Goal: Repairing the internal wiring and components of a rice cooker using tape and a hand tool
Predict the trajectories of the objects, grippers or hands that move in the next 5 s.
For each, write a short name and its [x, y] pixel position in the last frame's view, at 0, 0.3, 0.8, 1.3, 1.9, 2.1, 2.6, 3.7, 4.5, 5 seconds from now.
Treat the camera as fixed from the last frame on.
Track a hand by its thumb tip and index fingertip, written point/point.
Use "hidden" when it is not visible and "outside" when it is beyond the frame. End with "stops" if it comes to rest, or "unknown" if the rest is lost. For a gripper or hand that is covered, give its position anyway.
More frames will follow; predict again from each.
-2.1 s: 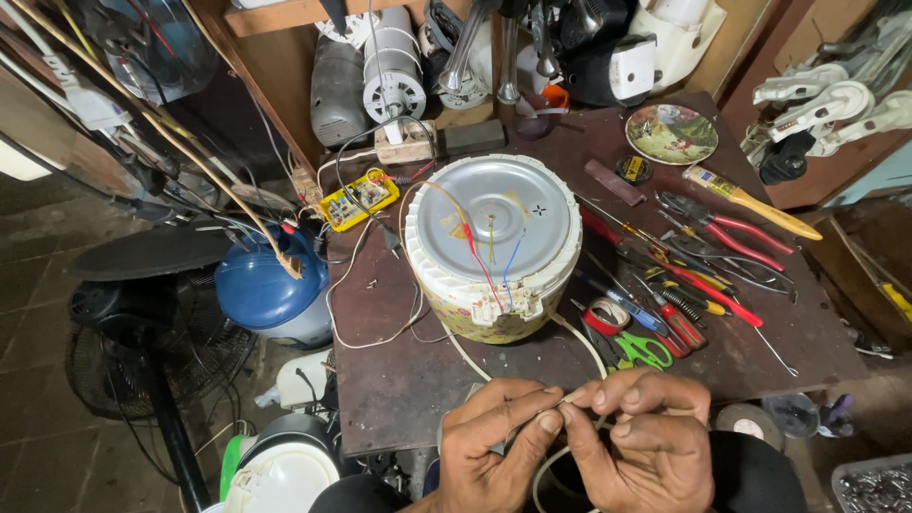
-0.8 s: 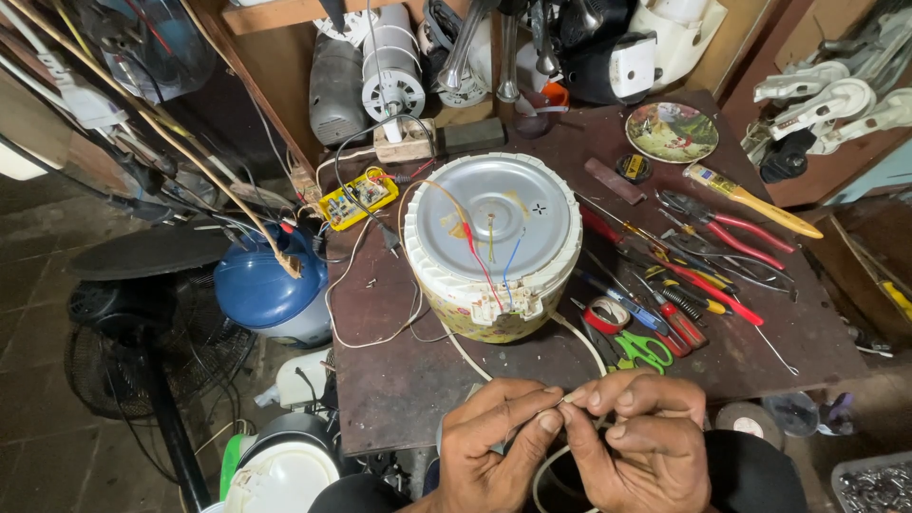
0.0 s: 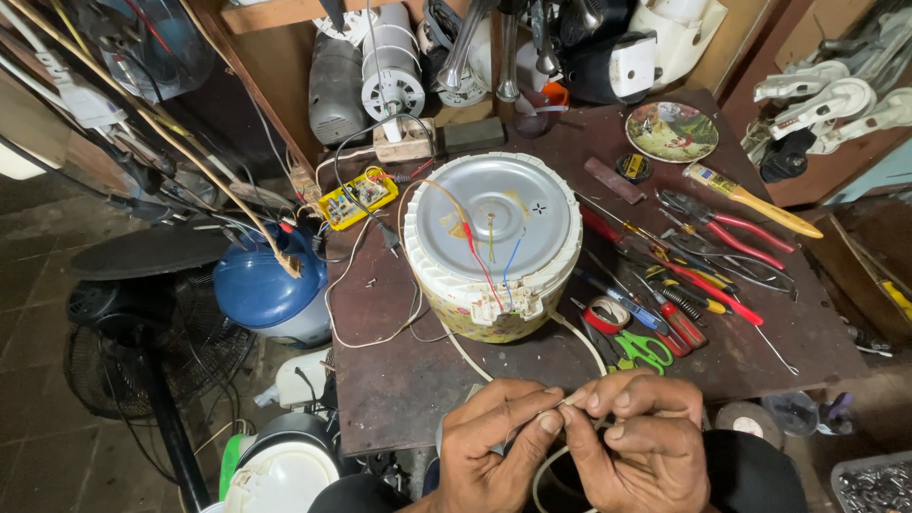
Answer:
curled strip of silver foil tape: hidden hidden [558, 479] [553, 468] [542, 471] [544, 475] [544, 480] [550, 481] [567, 477] [551, 472]
left hand: [555, 415]/[559, 393] [559, 419]/[563, 396] [555, 431]/[564, 383] [562, 430]/[569, 399] [558, 428]/[547, 430] [554, 423]/[547, 427] [537, 416]/[536, 422] [537, 425]/[543, 394] [553, 425]/[553, 421] [558, 415]/[551, 394]
right hand: [569, 413]/[621, 442] [570, 413]/[621, 442] [576, 410]/[621, 457] [578, 428]/[643, 442] [567, 433]/[635, 446] [568, 429]/[634, 446] [566, 428]/[574, 390] [576, 429]/[574, 423] [596, 409]/[596, 406] [564, 383]/[572, 380]

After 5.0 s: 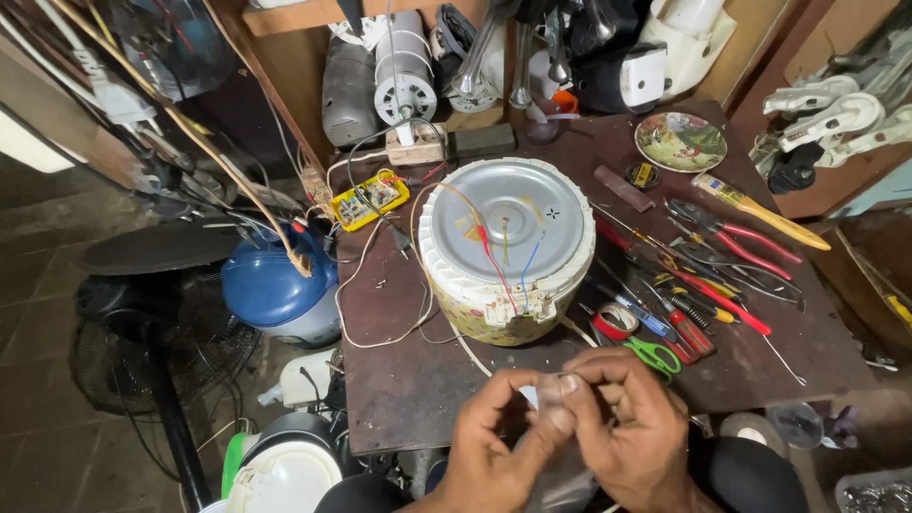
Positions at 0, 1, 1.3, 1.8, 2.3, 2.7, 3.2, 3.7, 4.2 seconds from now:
curled strip of silver foil tape: [560, 470] [411, 355] [402, 327] [413, 334] [422, 345] [413, 335] [420, 321] stops
left hand: [568, 414]/[560, 393] [459, 287]/[457, 298] [441, 249]/[435, 266] [434, 254]/[431, 265] [464, 295]/[461, 298] [451, 269]/[447, 276] [467, 253]/[463, 266] [464, 249]/[461, 264] [462, 248]/[450, 263]
right hand: [573, 383]/[581, 381] [508, 368]/[502, 329] [561, 265]/[539, 251] [493, 236]/[479, 249] [492, 248]/[480, 262] [479, 248]/[469, 235] [490, 261]/[491, 216] [513, 251]/[504, 265] [512, 274]/[510, 268]

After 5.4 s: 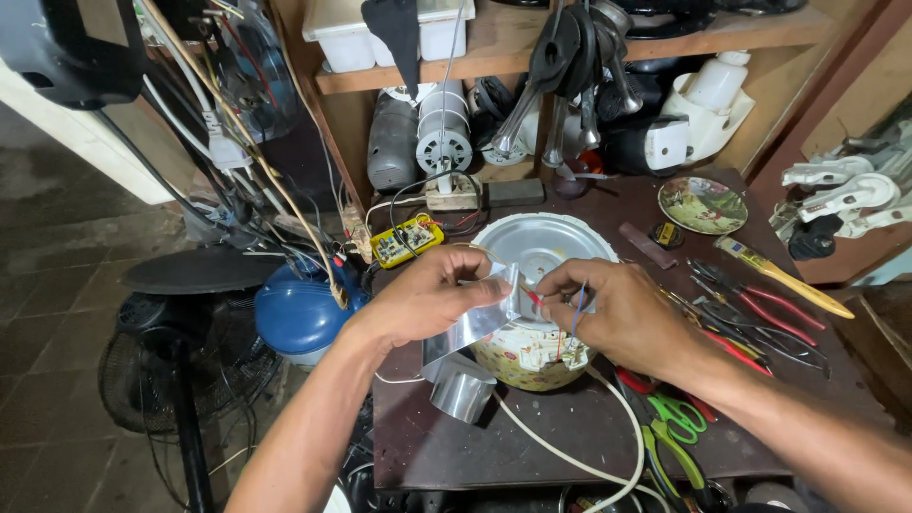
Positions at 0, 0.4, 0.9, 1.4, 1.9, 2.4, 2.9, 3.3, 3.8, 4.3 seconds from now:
curled strip of silver foil tape: [460, 356] [458, 350] [461, 372] [482, 390] [481, 389] [480, 390] [479, 389] [474, 389] stops
left hand: [505, 291]/[490, 304] [502, 285]/[492, 303] [498, 287]/[492, 301] [521, 287]/[507, 305] [508, 302]/[504, 319] [514, 301]/[504, 318] [519, 302]/[501, 312] [517, 300]/[500, 299] [520, 300]/[500, 291] [518, 300]/[498, 300]

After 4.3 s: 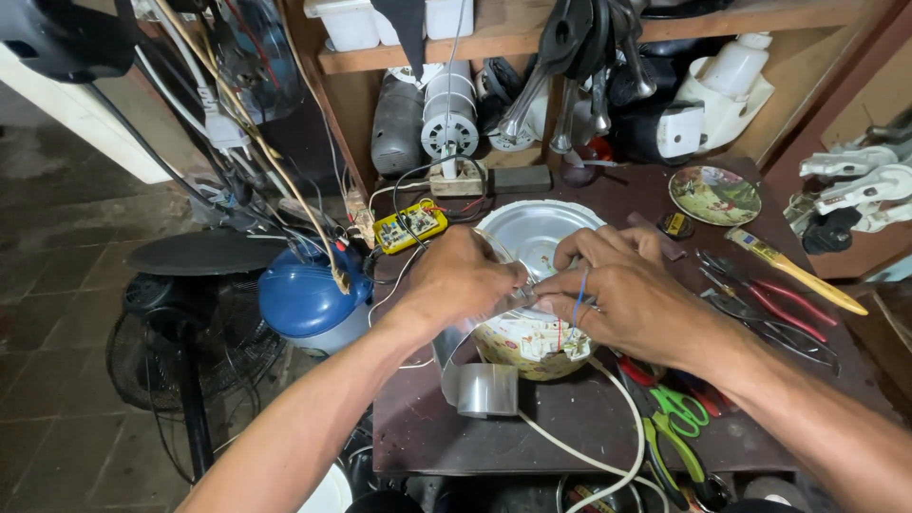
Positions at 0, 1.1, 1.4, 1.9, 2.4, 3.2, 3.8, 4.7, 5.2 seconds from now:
curled strip of silver foil tape: [473, 370] [471, 371] [469, 368] [464, 360] [461, 347] [454, 342] stops
left hand: [521, 288]/[500, 288] [516, 278]/[501, 290] [517, 289]/[502, 291] [516, 263]/[498, 297] [527, 250]/[495, 275] [509, 285]/[488, 279] [497, 277]/[485, 284] [506, 290]/[488, 294] [506, 266]/[476, 288]
right hand: [549, 305]/[546, 304] [554, 295]/[529, 279] [557, 288]/[522, 281] [565, 308]/[555, 311] [546, 302]/[542, 301] [531, 287]/[559, 298] [527, 293]/[535, 285] [536, 314]/[512, 312] [538, 295]/[516, 281]

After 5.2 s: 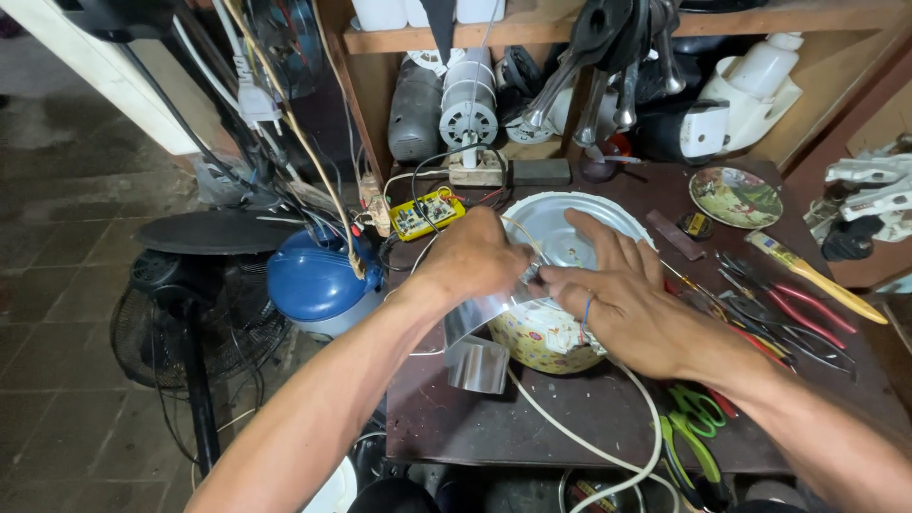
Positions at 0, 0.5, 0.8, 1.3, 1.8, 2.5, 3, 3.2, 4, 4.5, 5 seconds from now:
left hand: [535, 256]/[505, 276] [536, 269]/[515, 280] [548, 269]/[514, 271] [551, 268]/[516, 276] [547, 267]/[517, 285] [552, 279]/[523, 279] [534, 270]/[512, 274] [548, 279]/[515, 275] [556, 278]/[516, 268] [549, 277]/[521, 275] [545, 270]/[519, 275]
right hand: [567, 286]/[541, 272] [579, 263]/[577, 256] [551, 261]/[565, 255] [548, 261]/[560, 255] [562, 292]/[582, 276] [566, 288]/[583, 279] [573, 282]/[579, 273] [574, 284]/[577, 276] [554, 260]/[570, 237] [579, 283]/[591, 244] [552, 248]/[567, 215]

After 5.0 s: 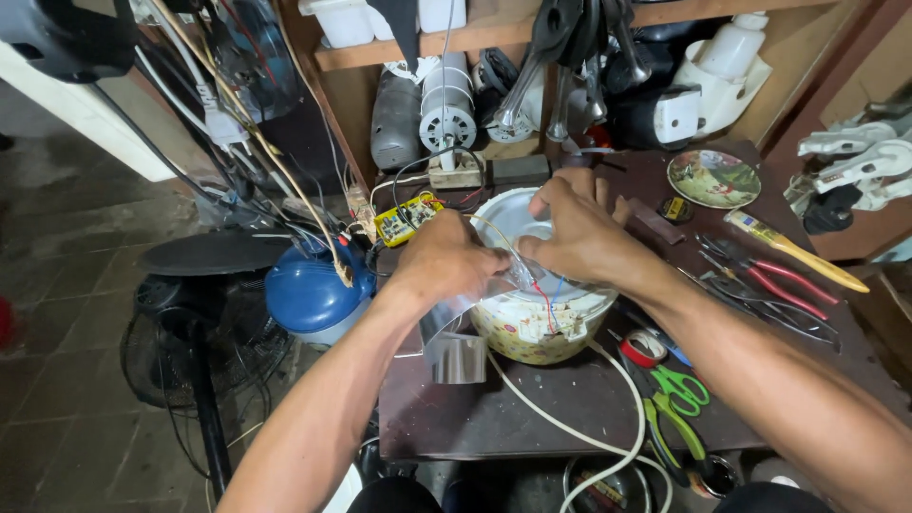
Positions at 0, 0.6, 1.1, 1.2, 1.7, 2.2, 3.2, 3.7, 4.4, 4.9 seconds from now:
curled strip of silver foil tape: [450, 332] [455, 333] [462, 332] [460, 333] [456, 332] [451, 335] [450, 339] [452, 339] [450, 340] [452, 350]
blue utility knife: [674, 349] [674, 349] [674, 349] [674, 349] [658, 328] [655, 306] [462, 308] [468, 307] [489, 331] [492, 316]
left hand: [510, 264]/[488, 271] [507, 258]/[485, 267] [499, 261]/[488, 250] [498, 261]/[485, 247] [496, 259]/[486, 245] [495, 251]/[477, 236] [485, 255]/[473, 230] [488, 257]/[474, 229] [499, 259]/[471, 228] [497, 272]/[475, 227]
right hand: [521, 243]/[535, 210] [657, 240]/[662, 225] [683, 349]/[679, 344] [684, 359]/[680, 355] [674, 360]/[679, 352] [686, 338]/[690, 364] [535, 305]/[547, 303] [533, 310]/[547, 312] [569, 347]/[600, 362] [560, 327]/[569, 326]

